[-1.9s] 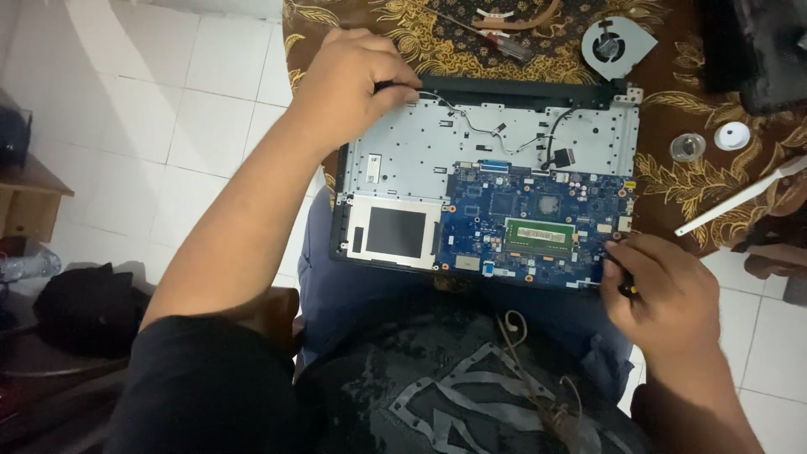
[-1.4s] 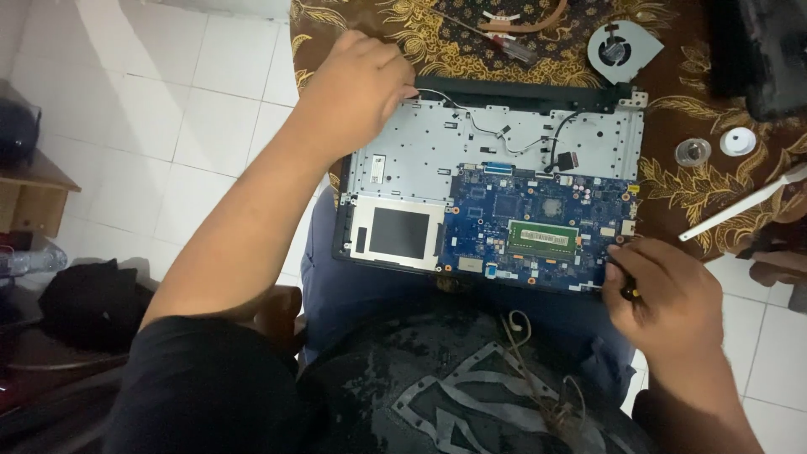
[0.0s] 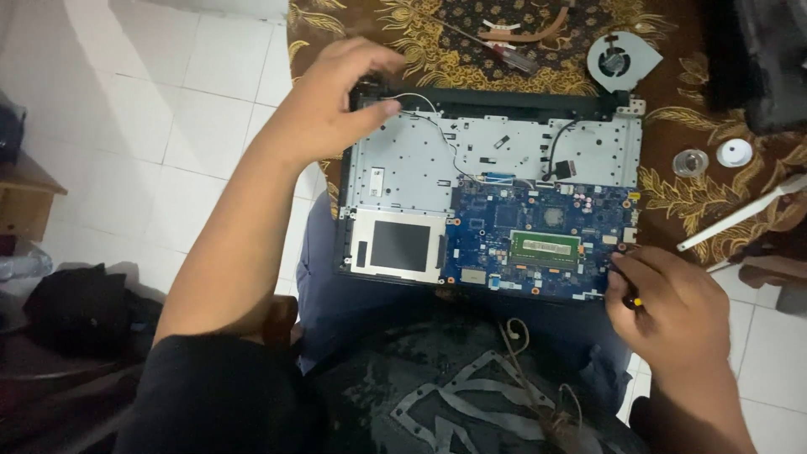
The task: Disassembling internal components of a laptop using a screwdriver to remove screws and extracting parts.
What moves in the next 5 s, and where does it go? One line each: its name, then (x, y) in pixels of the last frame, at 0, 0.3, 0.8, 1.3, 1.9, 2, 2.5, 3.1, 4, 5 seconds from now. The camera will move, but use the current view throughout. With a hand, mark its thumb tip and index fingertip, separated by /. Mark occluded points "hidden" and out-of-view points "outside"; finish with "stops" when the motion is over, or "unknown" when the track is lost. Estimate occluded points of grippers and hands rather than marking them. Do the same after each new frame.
black and yellow screwdriver: (632, 300) (637, 299) (655, 295) (642, 188) outside outside outside (798, 185) outside (769, 163)
thin white antenna wire: (444, 139) (456, 161) (441, 106) (451, 97) (465, 86) stops
left hand: (394, 101)/(402, 70) (427, 147)/(456, 138) (398, 101)/(425, 114) unknown
right hand: (620, 274)/(615, 261) (620, 275)/(622, 262) (636, 271)/(640, 260) (641, 197)/(622, 144) outside outside (798, 179)/outside (785, 179)/outside (797, 176)/outside outside

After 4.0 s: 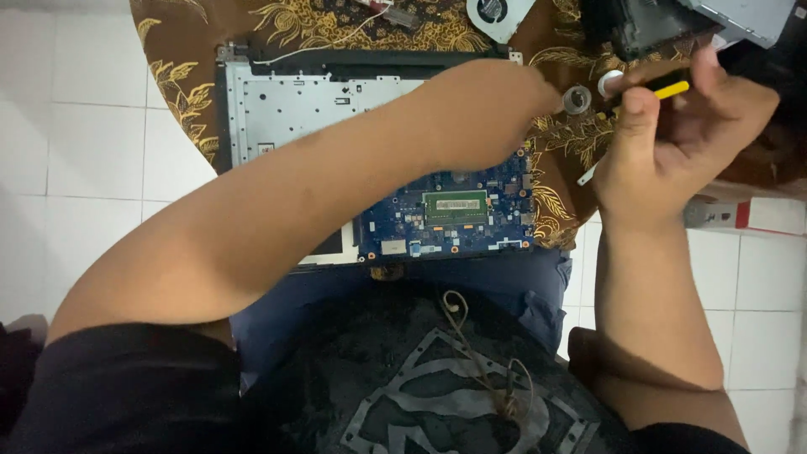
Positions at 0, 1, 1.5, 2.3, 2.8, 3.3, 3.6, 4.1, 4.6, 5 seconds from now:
black and yellow screwdriver: (653, 91) (619, 85) (611, 74) (619, 79) (633, 91) (659, 68) (686, 62) (730, 61) (750, 63) (733, 64)
left hand: (507, 126)/(540, 120) (584, 112)/(550, 118) (581, 111)/(545, 109) (581, 130)/(568, 111) (571, 127)/(557, 124) (578, 119)/(554, 120) (550, 119)/(558, 115) (534, 131)/(524, 134) (524, 114)/(526, 128) (500, 123)/(520, 104)
right hand: (643, 93)/(697, 70) (679, 76)/(672, 60) (644, 58)/(627, 26) (613, 84)/(659, 28) (605, 86)/(696, 15) (636, 81)/(711, 4) (678, 62)/outside (729, 57)/(700, 51) (737, 67)/(730, 54) (720, 62)/(746, 37)

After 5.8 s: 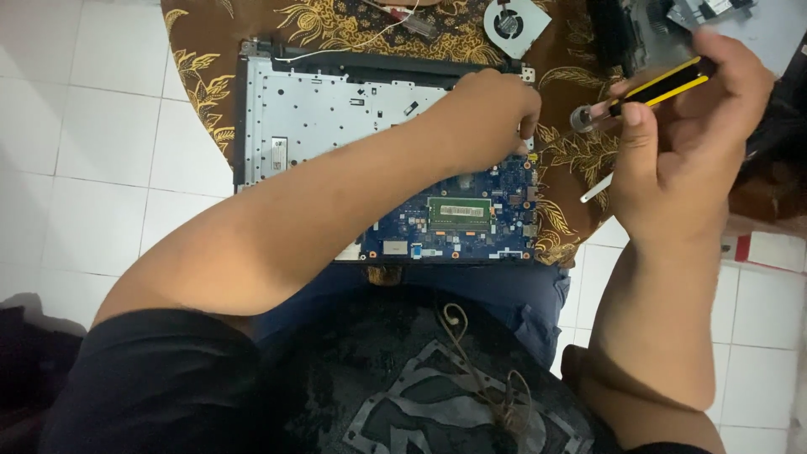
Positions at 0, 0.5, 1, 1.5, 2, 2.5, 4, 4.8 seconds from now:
black and yellow screwdriver: (648, 93) (644, 94) (646, 93) (649, 92) (648, 106) (703, 102) (646, 98) (649, 104)
left hand: (518, 150)/(518, 142) (521, 152)/(520, 140) (521, 146)/(520, 143) (518, 145)/(521, 142) (571, 142)/(559, 145) (593, 139)/(572, 128) (521, 150)/(524, 143) (577, 150)/(551, 143)
right hand: (637, 103)/(697, 45) (627, 106)/(684, 47) (634, 106)/(689, 47) (636, 105)/(696, 47) (638, 123)/(697, 56) (667, 103)/(793, 35) (623, 111)/(683, 57) (647, 118)/(690, 58)

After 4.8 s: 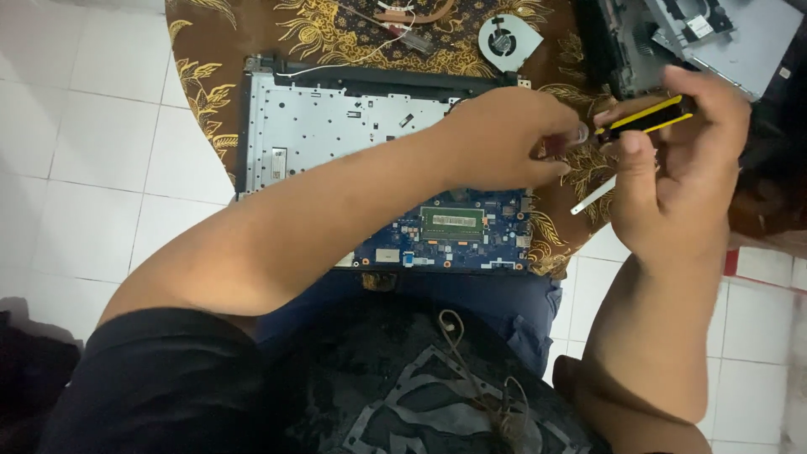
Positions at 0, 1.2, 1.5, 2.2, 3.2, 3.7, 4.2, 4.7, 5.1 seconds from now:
black and yellow screwdriver: (634, 121) (709, 111) (719, 112) (712, 112) (520, 128) (517, 127) (512, 130) (505, 135) (490, 156)
left hand: (568, 164)/(543, 156) (537, 165)/(534, 161) (538, 162)/(526, 161) (503, 154)/(518, 148) (397, 233)/(397, 180) stops
right hand: (632, 135)/(672, 79) (677, 108)/(797, 61) (684, 107)/outside (678, 109)/outside (514, 131)/(548, 98) (516, 130)/(544, 89) (510, 134)/(533, 96) (509, 137)/(526, 110) (490, 162)/(508, 149)

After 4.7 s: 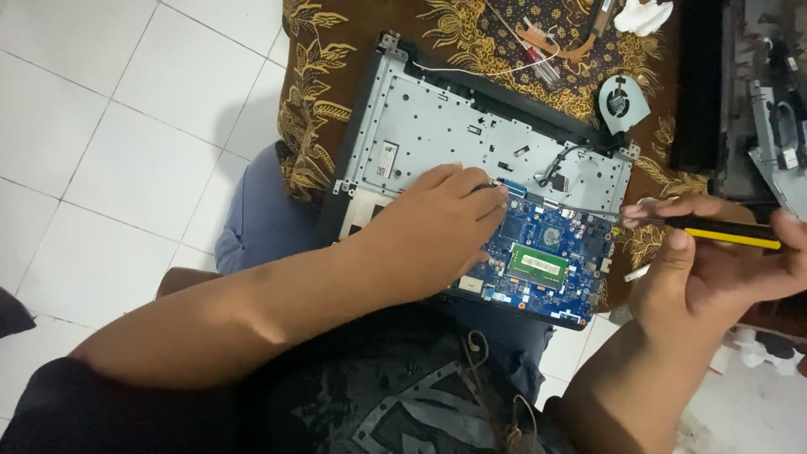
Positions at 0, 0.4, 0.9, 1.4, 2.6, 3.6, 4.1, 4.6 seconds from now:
black and yellow screwdriver: (696, 227) (683, 245) (678, 261) (686, 248) (691, 229) (700, 220) (709, 223) (727, 227)
left hand: (484, 261)/(499, 213) (484, 262)/(500, 212) (485, 260)/(500, 212) (484, 262)/(501, 211) (487, 261)/(504, 210) (613, 202)/(599, 223) (634, 219)/(616, 211) (637, 221)/(632, 206)
right hand: (683, 224)/(757, 223) (666, 246)/(730, 254) (661, 261)/(719, 277) (674, 246)/(737, 252) (687, 250)/(777, 235) (749, 232)/(753, 219) (771, 241)/(744, 198) (727, 222)/(778, 203)

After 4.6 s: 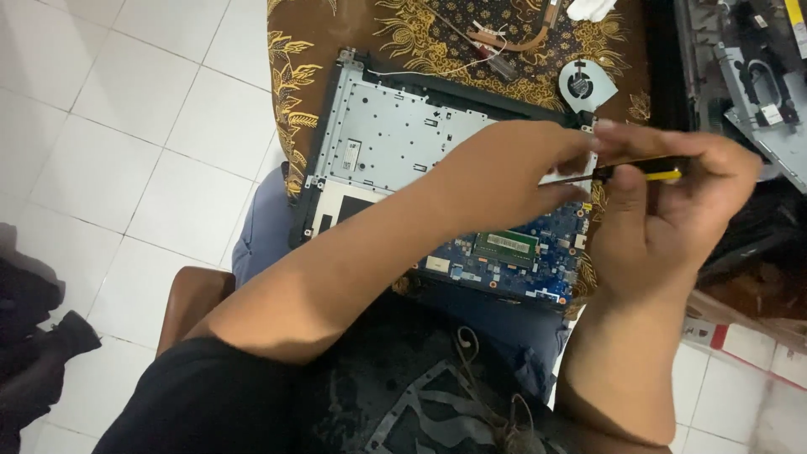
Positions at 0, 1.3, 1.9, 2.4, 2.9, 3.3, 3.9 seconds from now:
black and yellow screwdriver: (630, 170) (654, 171) (724, 178) (629, 209) (619, 212) (691, 172) (645, 192)
left hand: (580, 187)/(575, 174) (576, 187)/(563, 178) (559, 170)/(546, 173) (583, 175)/(603, 150) (594, 171)/(614, 75) (504, 162)/(522, 114) (425, 186)/(431, 150)
right hand: (628, 165)/(670, 140) (650, 155)/(714, 129) (750, 168)/(724, 166) (583, 181)/(595, 166) (598, 179)/(591, 179) (666, 172)/(665, 178) (646, 199)/(640, 178)

